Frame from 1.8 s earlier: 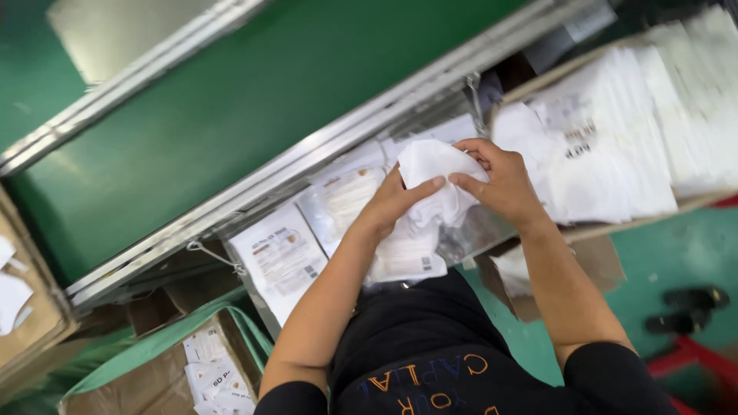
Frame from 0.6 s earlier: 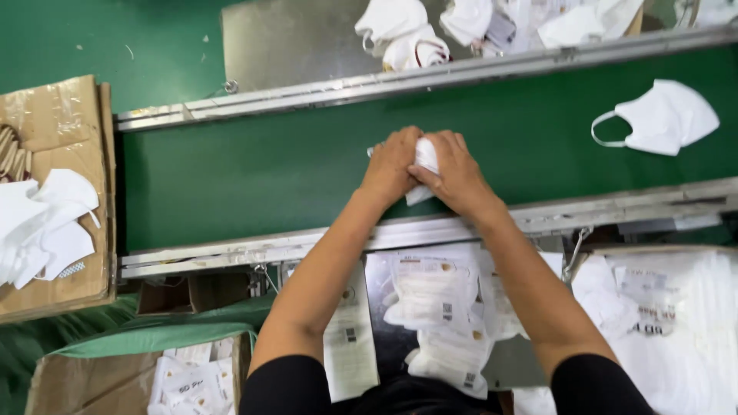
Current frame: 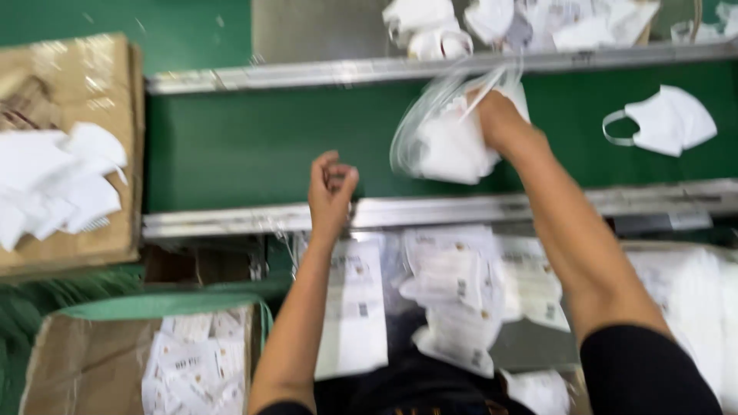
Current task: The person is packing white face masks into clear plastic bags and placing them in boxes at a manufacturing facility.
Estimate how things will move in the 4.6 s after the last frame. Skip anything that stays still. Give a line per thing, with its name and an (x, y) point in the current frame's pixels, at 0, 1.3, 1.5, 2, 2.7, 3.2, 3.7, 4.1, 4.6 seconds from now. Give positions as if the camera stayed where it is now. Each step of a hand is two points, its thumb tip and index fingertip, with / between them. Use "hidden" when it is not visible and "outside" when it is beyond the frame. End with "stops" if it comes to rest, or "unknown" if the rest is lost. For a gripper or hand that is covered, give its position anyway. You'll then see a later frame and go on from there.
stack of white face masks: (459, 133) (425, 191) (434, 197) (425, 253) (408, 246) (449, 273) (402, 232) (415, 260) (425, 290)
printed plastic mask bag: (349, 302) (349, 302) (349, 302) (349, 313) (389, 313) (397, 301) (383, 283) (412, 309) (444, 320)
left hand: (351, 171)/(333, 154) (413, 203)/(406, 173) (346, 213)/(328, 181) (349, 267)/(346, 262) (374, 299)/(369, 289) (408, 295)/(413, 273) (424, 282)/(423, 273) (421, 290)/(396, 237) (422, 300)/(416, 279)
right hand: (455, 118)/(458, 105) (414, 212)/(420, 172) (432, 209)/(431, 180) (435, 255)/(438, 222) (409, 274)/(408, 231) (470, 284)/(447, 245) (410, 247)/(412, 216) (440, 288)/(416, 250) (449, 306)/(435, 290)

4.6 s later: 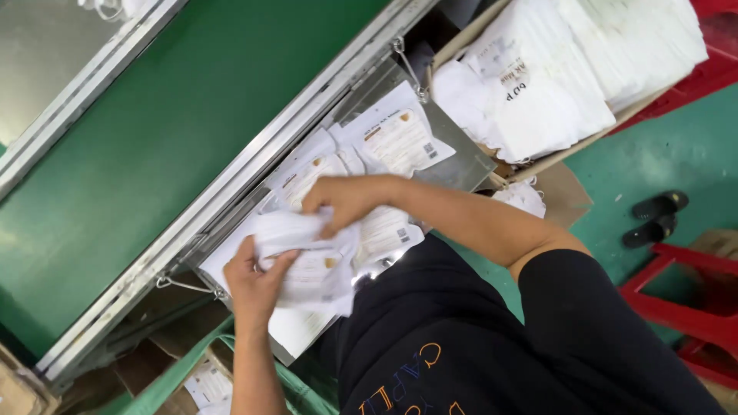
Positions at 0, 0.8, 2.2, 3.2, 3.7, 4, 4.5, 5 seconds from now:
stack of white face masks: (294, 240) (315, 253) hidden hidden hidden hidden hidden hidden
stack of white face masks: hidden hidden (525, 136) (277, 92) (266, 107) (278, 132) (230, 127) (228, 134)
printed plastic mask bag: (309, 263) (313, 242) (372, 168) stops
left hand: (298, 250)/(282, 236) (282, 236)/(281, 231) (306, 181)/(269, 163) (77, 209)/(77, 197) (209, 157)/(203, 161) (172, 147)/(185, 148) (253, 155)/(179, 103) (255, 156)/(203, 116)
right hand: (318, 239)/(306, 231) (310, 221)/(317, 220) (525, 147)/(562, 119) (286, 102)/(272, 48) (284, 83)/(277, 52) (271, 109)/(255, 99) (233, 153)/(182, 73) (222, 169)/(198, 107)

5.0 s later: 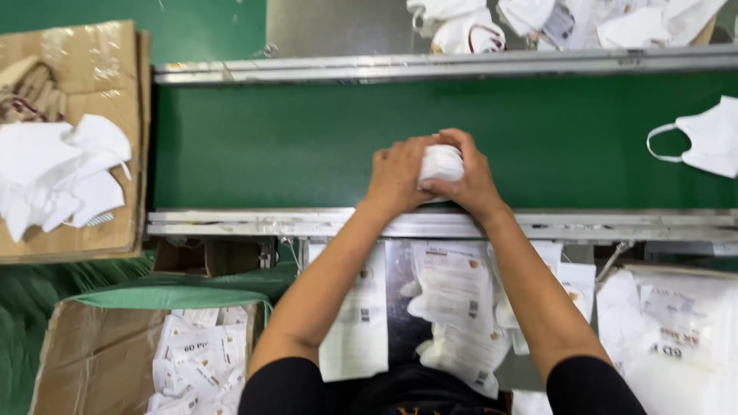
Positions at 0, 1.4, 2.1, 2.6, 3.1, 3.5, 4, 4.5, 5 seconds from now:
stack of white face masks: (441, 165) (440, 215) (452, 239) (455, 235) (527, 180) (467, 169) (459, 186) (427, 263) (432, 280)
small bunch of white masks: hidden (613, 297) (597, 284) (604, 283) (572, 193) hidden hidden hidden hidden
left hand: (437, 191)/(433, 140) (438, 223)/(437, 191) (446, 235)/(447, 224) (450, 232)/(449, 220) (521, 187)/(516, 171) (457, 192)/(463, 149) (438, 165)/(448, 153) unknown
right hand: (420, 186)/(443, 134) (671, 293)/(672, 292) (596, 267)/(608, 261) (605, 269)/(629, 256) (545, 210)/(571, 183) (473, 191)/(515, 124) (506, 155)/(498, 129) (468, 279)/(501, 215) (463, 287)/(497, 227)

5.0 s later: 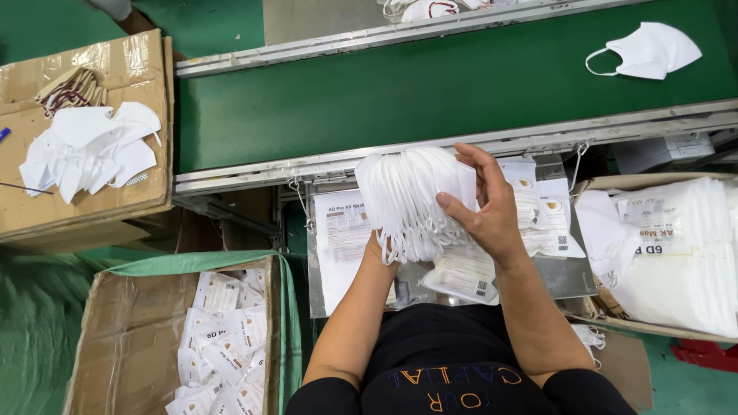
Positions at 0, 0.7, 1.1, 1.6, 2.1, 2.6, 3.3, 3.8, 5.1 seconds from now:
stack of white face masks: (415, 198) (403, 208) (409, 210) (413, 211) (421, 213) (423, 216) (437, 215) (477, 236) (478, 215)
small bunch of white masks: hidden hidden hidden hidden hidden hidden (626, 224) (602, 236) (626, 218)
right hand: (439, 199)/(460, 148) (429, 203)/(442, 159) (442, 196)/(435, 180) (433, 207)/(439, 177) (409, 228)/(428, 193) (434, 213)/(426, 196) (464, 228)/(474, 192) (598, 246)/(611, 231) (650, 226)/(646, 212)

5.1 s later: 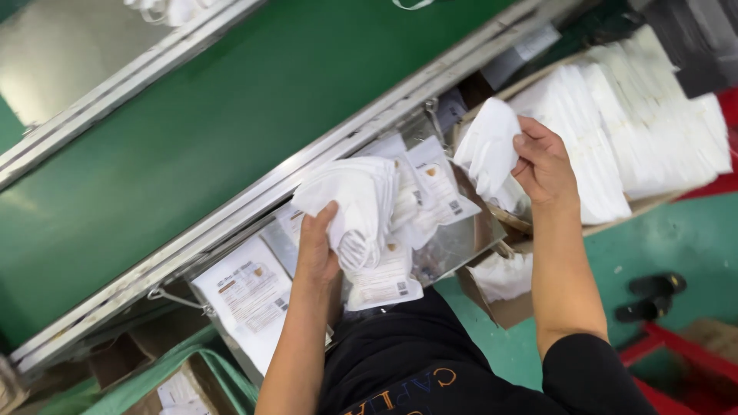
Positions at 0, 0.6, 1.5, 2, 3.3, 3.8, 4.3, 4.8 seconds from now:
stack of white face masks: (349, 205) (267, 169) (246, 168) (247, 145) (270, 201) (254, 252) (254, 225) (263, 214)
small bunch of white masks: (489, 148) (286, 171) hidden hidden hidden hidden hidden hidden
printed plastic mask bag: (251, 294) (251, 294) (251, 294) (251, 294) (264, 306) (235, 332) (238, 309) (256, 291)
left hand: (333, 204)/(335, 184) (261, 176)/(240, 165) (268, 177)/(230, 157) (255, 170)/(221, 132) (250, 271)/(241, 266) (251, 298)/(236, 288) (258, 281)/(245, 272) (282, 291)/(279, 282)
right hand: (518, 138)/(511, 122) (332, 153)/(327, 124) (256, 141)/(250, 128) (245, 162)/(241, 126) (272, 190)/(271, 168) (264, 292)/(251, 238) (269, 235)/(251, 208) (278, 242)/(258, 215)

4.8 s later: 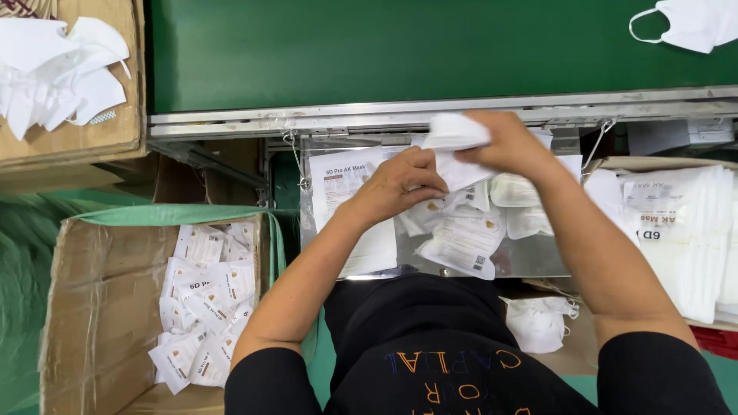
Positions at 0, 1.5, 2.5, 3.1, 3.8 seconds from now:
stack of white face masks: (457, 134) (451, 159) hidden hidden hidden
printed plastic mask bag: (517, 184) (517, 184) (517, 184) (517, 184) (537, 164)
printed plastic mask bag: (438, 182) (467, 169) (481, 198) (430, 173) (468, 171)
filled mask packet: (476, 175) (476, 175) (476, 175) (476, 175) (472, 203)
left hand: (438, 201)/(443, 191) (438, 171)/(434, 156) (460, 174)/(455, 172) (386, 124)/(389, 133) (450, 162)/(433, 167)
right hand: (455, 162)/(446, 134) (476, 212)/(462, 198) (459, 186)/(464, 177) (526, 233)/(525, 229) (533, 175)/(558, 149)

